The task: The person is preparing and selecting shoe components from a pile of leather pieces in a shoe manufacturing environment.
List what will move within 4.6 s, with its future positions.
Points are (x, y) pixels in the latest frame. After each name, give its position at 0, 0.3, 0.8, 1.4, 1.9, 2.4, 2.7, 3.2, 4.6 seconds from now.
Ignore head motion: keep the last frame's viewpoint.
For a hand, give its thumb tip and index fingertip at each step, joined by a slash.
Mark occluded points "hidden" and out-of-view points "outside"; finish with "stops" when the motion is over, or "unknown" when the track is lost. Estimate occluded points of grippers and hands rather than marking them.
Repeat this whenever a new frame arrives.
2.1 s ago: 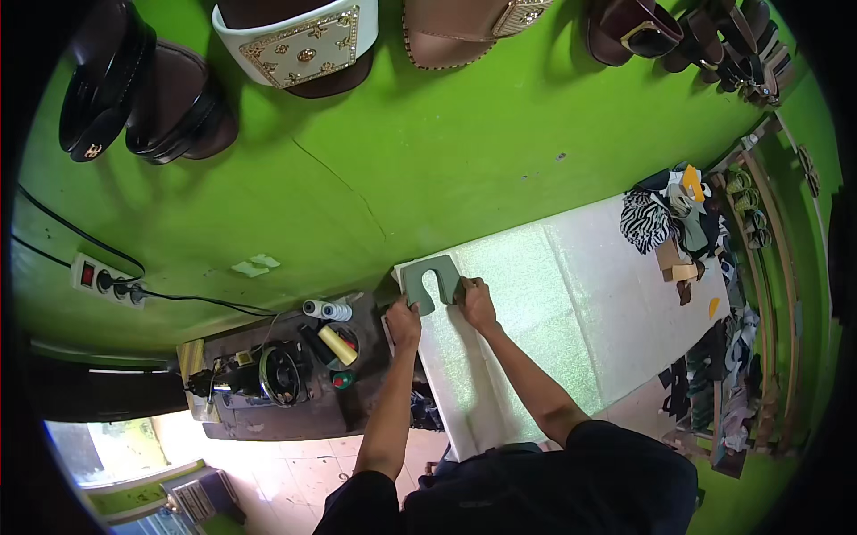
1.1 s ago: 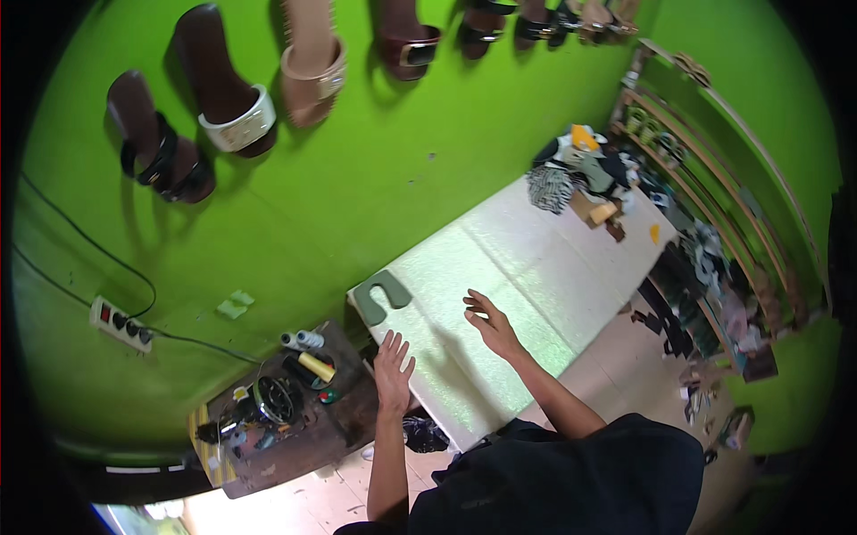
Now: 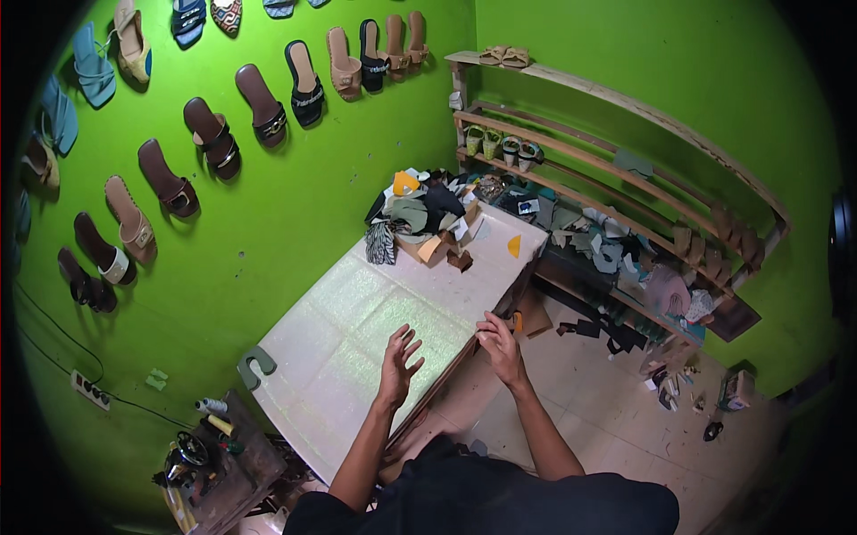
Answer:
green U-shaped leather piece: hidden hidden (407, 203) (407, 203) (399, 215) (398, 205) (402, 207) (400, 210) (391, 238)
left hand: (398, 341)/(407, 326) (407, 310)/(414, 301) (380, 252)/(386, 249) (380, 228)/(384, 231) (395, 233)/(387, 226) (395, 225)/(393, 221) (398, 228)/(392, 217) (397, 225)/(390, 213) (385, 271)/(372, 271)
right hand: (481, 337)/(486, 314) (482, 301)/(486, 281) (454, 240)/(455, 226) (424, 212)/(422, 204) (404, 216)/(399, 206) (407, 209)/(404, 203) (409, 204)/(404, 197) (411, 217)/(400, 208) (409, 240)/(405, 234)

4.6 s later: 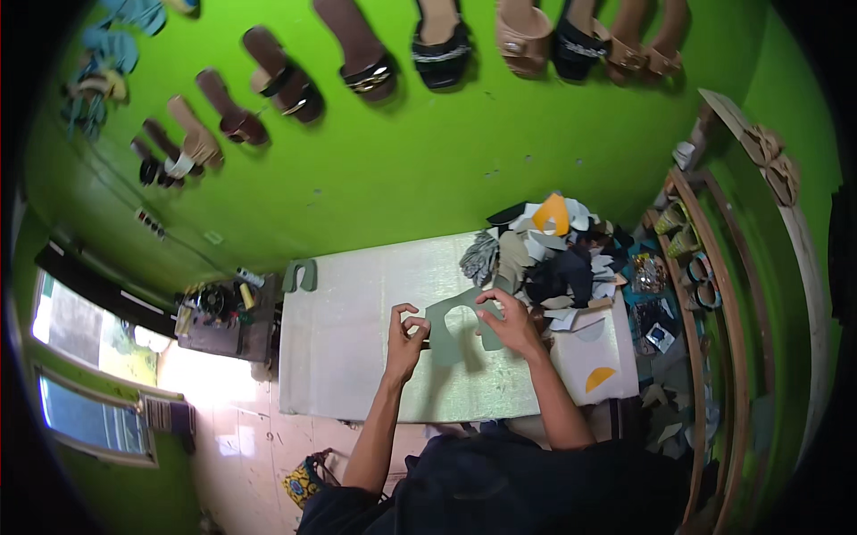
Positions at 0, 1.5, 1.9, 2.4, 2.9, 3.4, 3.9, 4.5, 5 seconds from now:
green U-shaped leather piece: (458, 301) (251, 345) (250, 317) (265, 299) (286, 268) (308, 265) stops
left hand: (429, 324)/(418, 312) (257, 377)/(248, 355) (251, 348)/(246, 327) (260, 327)/(262, 305) (281, 291)/(283, 271) (300, 284)/(302, 266) (303, 286)/(305, 268) (303, 286)/(303, 268) (262, 294)/(273, 287)
right hand: (481, 313)/(485, 301) (276, 364)/(265, 339) (270, 337)/(261, 314) (280, 321)/(276, 297) (300, 284)/(296, 263) (323, 278)/(319, 260) (324, 280)/(322, 262) (321, 285)/(323, 265) (291, 301)/(304, 289)

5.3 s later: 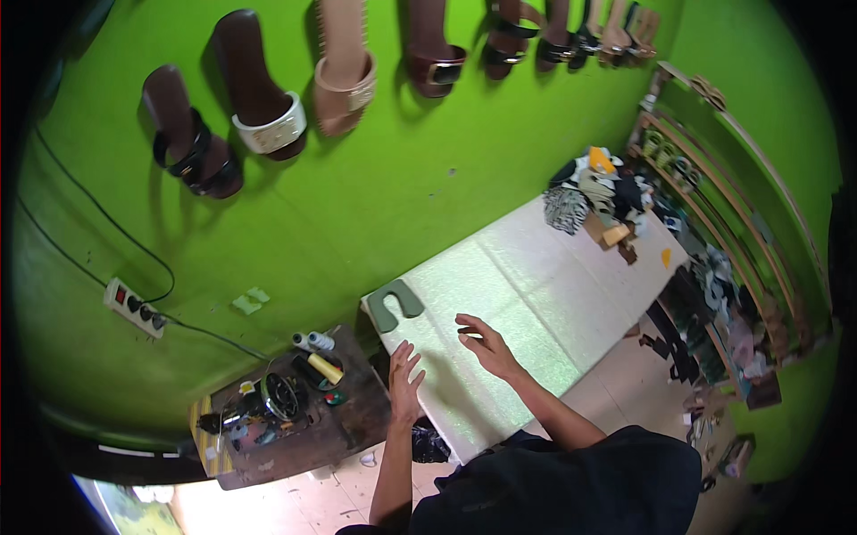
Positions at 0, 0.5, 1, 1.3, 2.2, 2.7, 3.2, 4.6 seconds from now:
bunch of green leather pieces with beige backing: (596, 194) (596, 194) (596, 194) (596, 194) (596, 194) (592, 195) (602, 196) (617, 206)
left hand: (403, 361)/(405, 343) (516, 343)/(511, 327) (632, 314)/(619, 302) (646, 292)/(632, 282) (608, 223)/(599, 222) (592, 215)/(585, 218) (597, 217)/(591, 214) (601, 206)/(598, 197)
right hand: (461, 337)/(460, 317) (575, 336)/(575, 316) (660, 318)/(659, 301) (669, 300)/(669, 284) (623, 229)/(621, 217) (601, 218)/(600, 197) (612, 199)/(610, 196) (626, 197)/(627, 195)

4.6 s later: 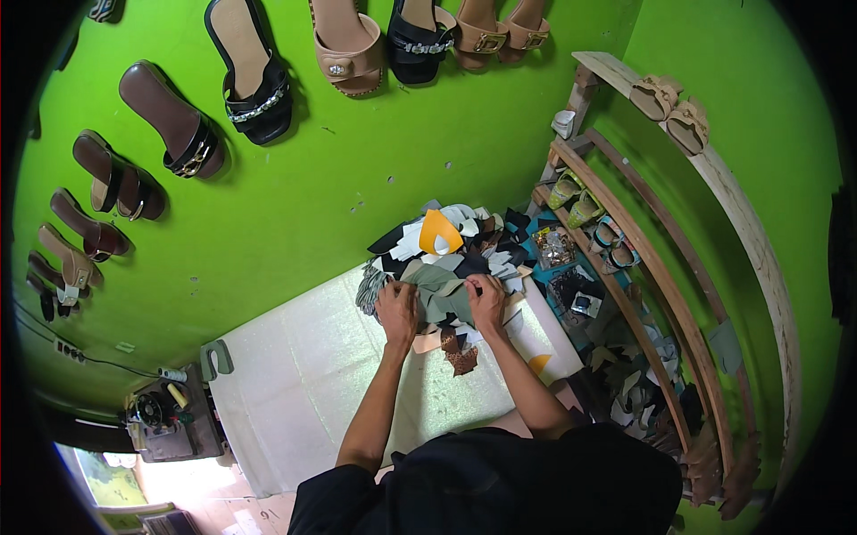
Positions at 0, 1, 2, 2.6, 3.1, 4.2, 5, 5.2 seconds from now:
green U-shaped leather piece: (439, 282) (454, 272) (418, 322) (301, 428) (246, 499) (187, 421) (188, 386) (197, 373)
bunch of green leather pieces with beige backing: (442, 300) hidden (415, 299) stops
left hand: (416, 297)/(410, 285) (445, 280)/(432, 268) (413, 346)/(402, 332) (309, 462)/(288, 441) (264, 523)/(245, 510) (198, 452)/(184, 434) (191, 416)/(184, 396) (198, 401)/(191, 381)
right hand: (468, 284)/(472, 282) (472, 251)/(470, 243) (442, 308)/(437, 295) (343, 432)/(314, 417) (281, 506)/(255, 494) (214, 437)/(195, 420) (209, 407)/(195, 387) (215, 392)/(203, 373)

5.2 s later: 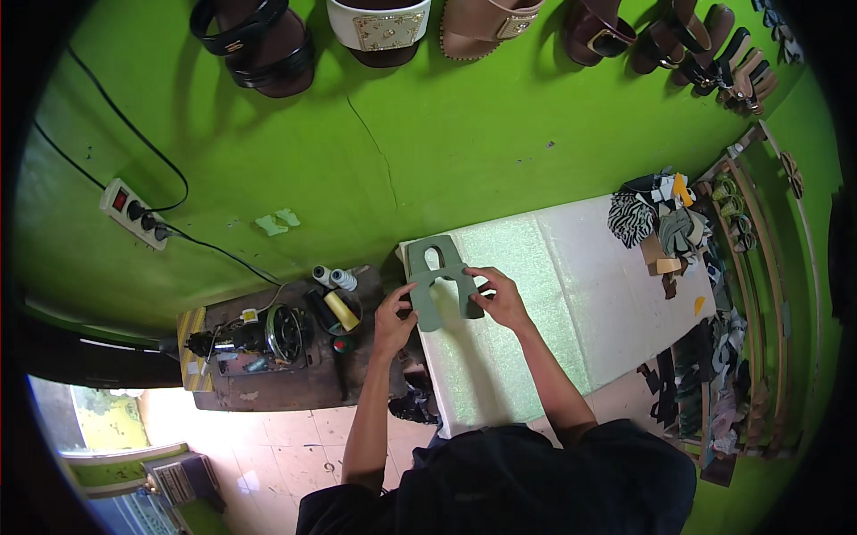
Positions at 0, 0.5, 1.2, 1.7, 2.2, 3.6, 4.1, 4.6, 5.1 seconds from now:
green U-shaped leather piece: (442, 273) (430, 242) stops
left hand: (416, 317)/(413, 287) (409, 277)/(407, 251) (414, 280)/(412, 255) (416, 281)/(411, 257) (415, 294)/(403, 273) (658, 364)/(652, 349) (695, 336)/(689, 323) (693, 267)/(686, 259) (685, 244)/(677, 237)
right hand: (474, 300)/(465, 272) (456, 265)/(450, 242) (456, 267)/(450, 246) (455, 267)/(449, 246) (470, 280)/(472, 262) (682, 382)/(688, 369) (706, 358)/(711, 348) (712, 295)/(714, 286) (696, 255)/(697, 247)

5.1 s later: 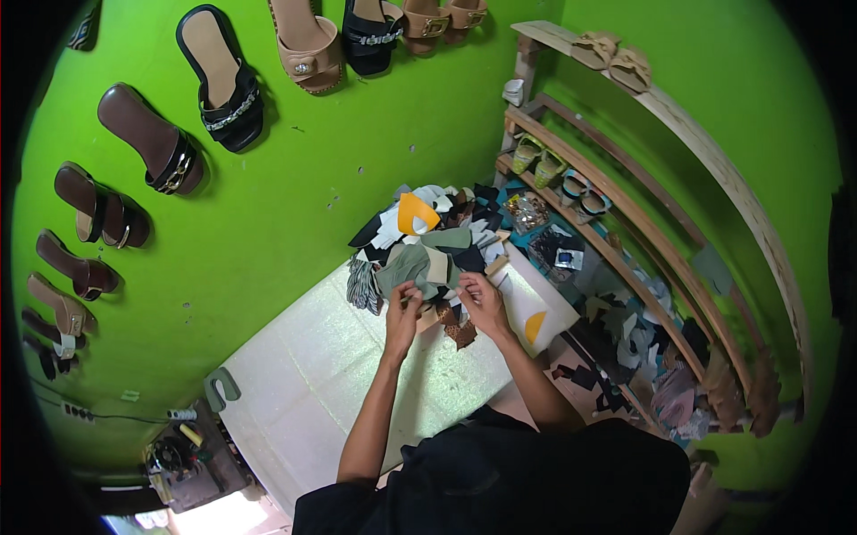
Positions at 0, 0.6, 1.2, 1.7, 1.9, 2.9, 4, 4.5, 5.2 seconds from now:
green U-shaped leather piece: (412, 263) (418, 262) (412, 262) (382, 316) (367, 329) (272, 519) (199, 457) (199, 436) (200, 390)
left hand: (417, 296)/(414, 285) (446, 280)/(430, 265) (408, 277)/(399, 268) (387, 345)/(375, 336) (366, 369)/(350, 359) outside (220, 492)/(202, 475) (210, 468)/(198, 449) (209, 419)/(198, 402)
right hand: (458, 293)/(462, 277) (436, 268)/(440, 250) (460, 244)/(454, 232) (425, 314)/(401, 320) (410, 331)/(396, 324) (320, 519)/(288, 510) (234, 473)/(213, 457) (232, 458)/(215, 439) (227, 407)/(212, 390)

